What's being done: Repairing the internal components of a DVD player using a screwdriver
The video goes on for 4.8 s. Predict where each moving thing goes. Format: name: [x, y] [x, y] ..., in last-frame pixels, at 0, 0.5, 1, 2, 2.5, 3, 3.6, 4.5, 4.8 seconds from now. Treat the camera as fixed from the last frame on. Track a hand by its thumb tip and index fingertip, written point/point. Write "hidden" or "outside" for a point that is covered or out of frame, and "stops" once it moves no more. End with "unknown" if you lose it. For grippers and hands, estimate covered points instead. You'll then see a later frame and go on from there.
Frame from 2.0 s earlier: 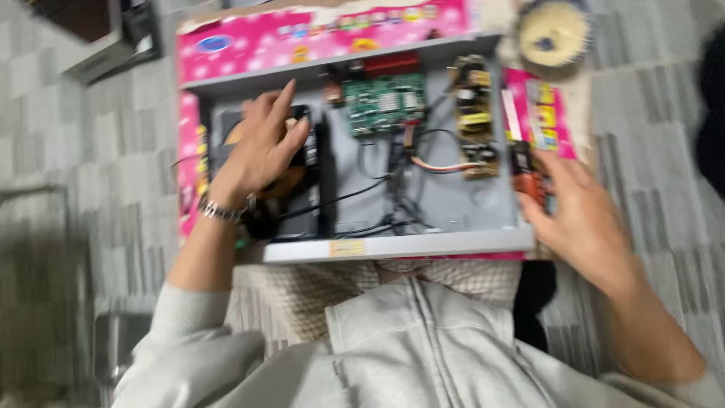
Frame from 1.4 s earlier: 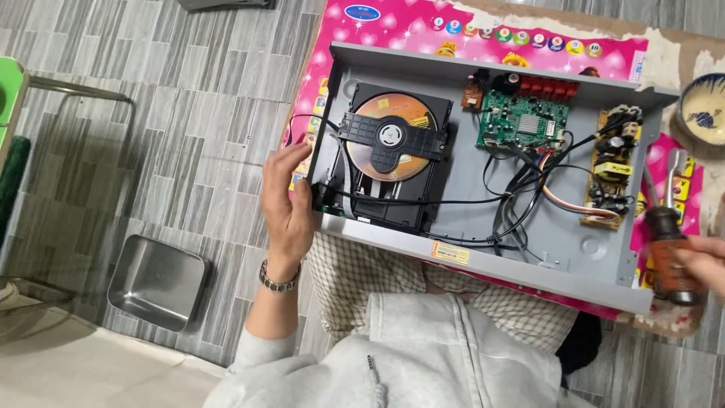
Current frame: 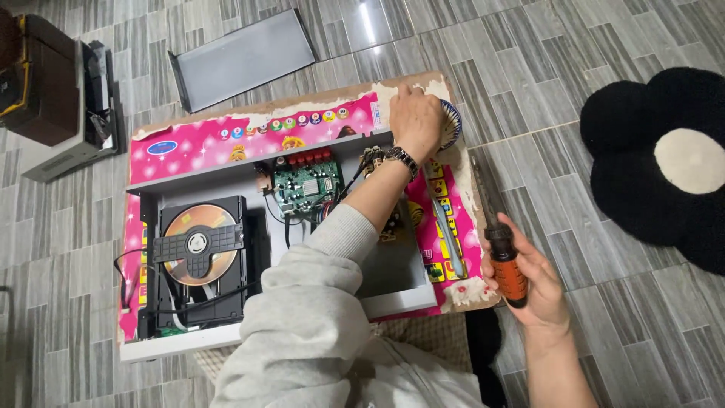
orange and black screwdriver: [500, 238] [511, 245] [383, 262] [339, 291] [331, 312] [360, 275] [311, 225] [319, 218] [320, 218]
black disc drive with disc: [201, 258] [201, 258] [201, 258] [201, 258] [201, 258] [201, 258] [217, 266] stops
small metal screw: hidden hidden hidden [210, 288] [219, 293] [259, 248] [244, 230] [249, 222] [250, 223]
left hand: [436, 117]/[429, 110] [411, 149]/[407, 149] [204, 262]/[215, 255] [201, 289]/[210, 283] [212, 298]/[217, 288] [177, 263]/[194, 240] [203, 231]/[209, 212] [219, 228]/[209, 210] [236, 224]/[209, 220]
right hand: [522, 261]/[503, 216] [517, 281]/[522, 228] [417, 297]/[414, 261] [370, 318]/[362, 284] [358, 348]/[341, 309] [393, 309]/[383, 268] [337, 240]/[322, 212] [345, 231]/[330, 205] [348, 233]/[334, 207]

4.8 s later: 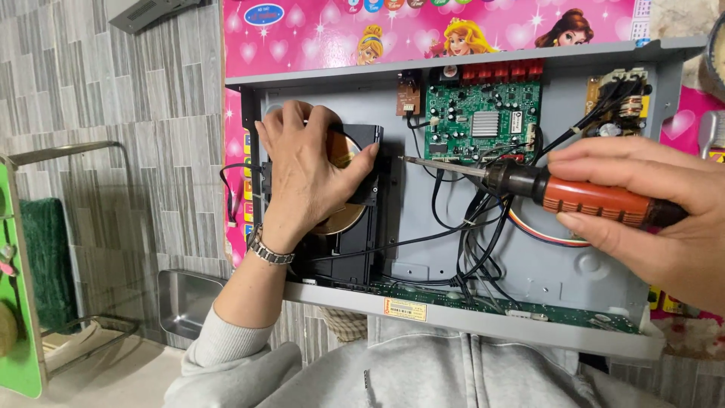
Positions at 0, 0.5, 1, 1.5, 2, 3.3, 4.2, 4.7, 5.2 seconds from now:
orange and black screwdriver: [523, 181] [529, 185] [507, 184] [479, 181] [426, 177] [329, 158] [343, 152] [355, 173] [370, 147]
small metal screw: [401, 158] [408, 158] [395, 160] [379, 165] hidden hidden hidden hidden hidden
left hand: [374, 149]/[336, 133] [363, 143]/[325, 122] [362, 146]/[324, 127] [366, 147]/[325, 132] [370, 147]/[327, 132] [362, 140]/[322, 132] [363, 131]/[319, 128] [371, 134]/[321, 123] [373, 136]/[319, 123]
right hand: [572, 225]/[562, 173] [577, 231]/[567, 175] [555, 226]/[537, 172] [523, 216]/[504, 168] [442, 194]/[442, 136] [309, 170]/[324, 132] [342, 167]/[329, 125] [349, 185]/[340, 141] [351, 171]/[343, 74]

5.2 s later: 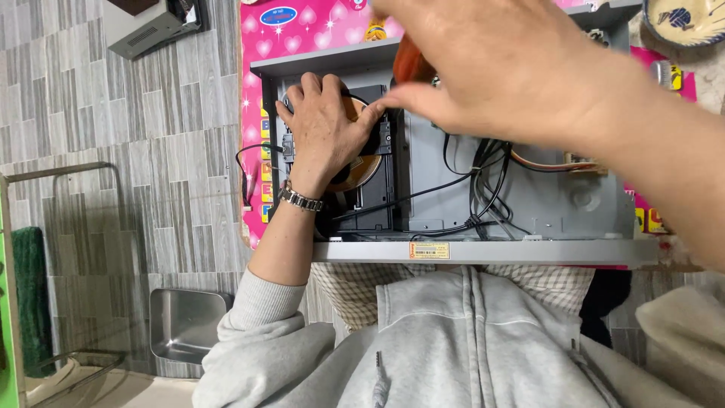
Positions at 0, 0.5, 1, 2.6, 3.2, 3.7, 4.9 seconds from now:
orange and black screwdriver: [410, 66] [398, 65] [407, 63] [413, 79] [381, 106] hidden hidden
right hand: [392, 91]/outside [382, 89]/[379, 38] [399, 82]/[380, 21] [420, 94]/[387, 33] [397, 109]/[381, 96] [412, 86]/[410, 92] [426, 100]/[425, 105]

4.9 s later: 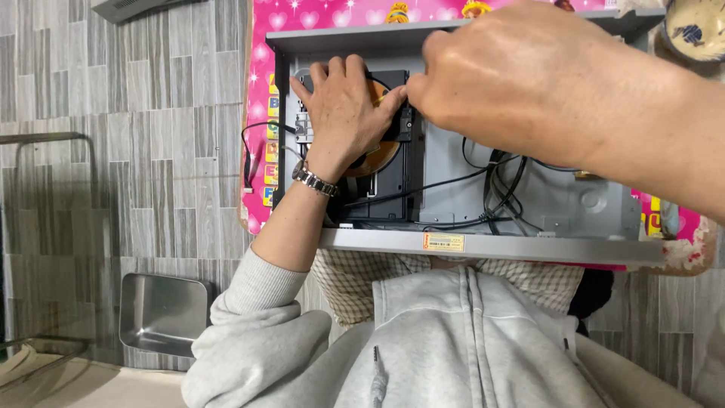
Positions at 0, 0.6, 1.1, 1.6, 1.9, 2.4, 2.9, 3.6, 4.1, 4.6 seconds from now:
orange and black screwdriver: hidden [616, 48] outside outside outside outside outside outside outside [658, 240]
left hand: [406, 91]/[360, 83] [399, 79]/[360, 73] [375, 72]/[359, 67] outside [710, 5]/[714, 8] outside outside outside outside [528, 216]/[524, 205]
right hand: [469, 84]/[466, 89] [644, 82]/[679, 7] outside outside outside outside outside outside outside [677, 275]/[711, 231]

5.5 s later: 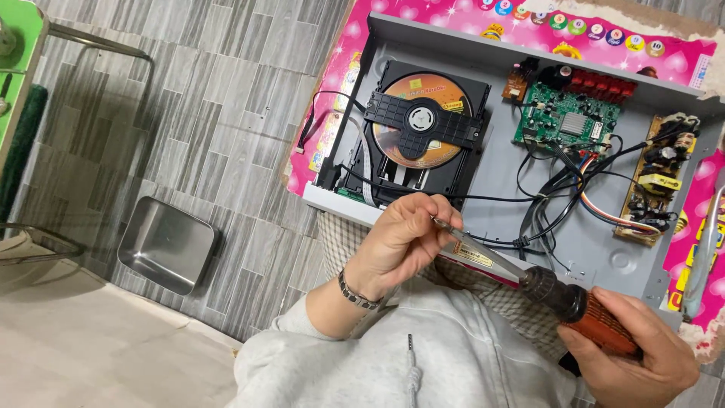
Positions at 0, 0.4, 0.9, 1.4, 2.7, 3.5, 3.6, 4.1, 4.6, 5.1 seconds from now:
orange and black screwdriver: [552, 292] [550, 297] [575, 296] [622, 306] [695, 299] [606, 273] [600, 271] [575, 261] [569, 253] [584, 259]
small metal screw: [435, 220] [440, 226] [467, 220] [506, 224] [517, 201] [509, 169] [509, 169] [508, 166] [506, 163] [513, 165]
left hand: [426, 218]/[431, 213] [435, 230]/[434, 226] [457, 225]/[460, 216] [491, 223]/[500, 223] [509, 199]/[511, 194] [499, 162]/[508, 164] [498, 158]/[510, 159] [483, 162]/[498, 152] [498, 170]/[510, 162] [496, 167]/[522, 154]
right hand: [563, 332]/[603, 293] [573, 339]/[582, 293] [594, 338]/[625, 294] [642, 352]/[692, 303] [700, 351]/outside [600, 319]/[663, 290] [595, 316]/[657, 290] [567, 300]/[625, 278] [585, 296]/[598, 260] [593, 302]/[617, 262]

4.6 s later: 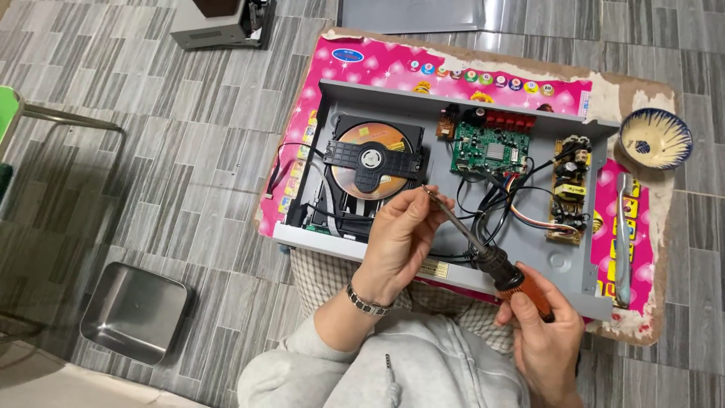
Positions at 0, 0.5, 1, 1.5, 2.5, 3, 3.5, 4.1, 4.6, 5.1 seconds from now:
orange and black screwdriver: [496, 265] [508, 268] [551, 275] [523, 261] [503, 254] [447, 225] [441, 217] [434, 207] [440, 194] [436, 213]
small metal screw: [429, 194] [435, 195] [442, 233] [425, 241] [413, 239] hidden hidden hidden hidden hidden
left hand: [424, 200]/[432, 193] [421, 197]/[440, 186] [337, 223]/[336, 210] [348, 247]/[366, 230] [370, 248]/[380, 235] [373, 248]/[382, 234] [371, 249]/[382, 233] [438, 229]/[437, 192] [433, 238]/[441, 204] [436, 258]/[445, 203]
right hand: [514, 299]/[520, 267] [521, 303]/[533, 267] [577, 309]/[584, 266] [550, 291]/[549, 245] [530, 287]/[523, 234] [480, 251]/[460, 232] [431, 237]/[439, 216] [432, 217]/[440, 187] [451, 227]/[432, 210] [420, 219]/[463, 198]

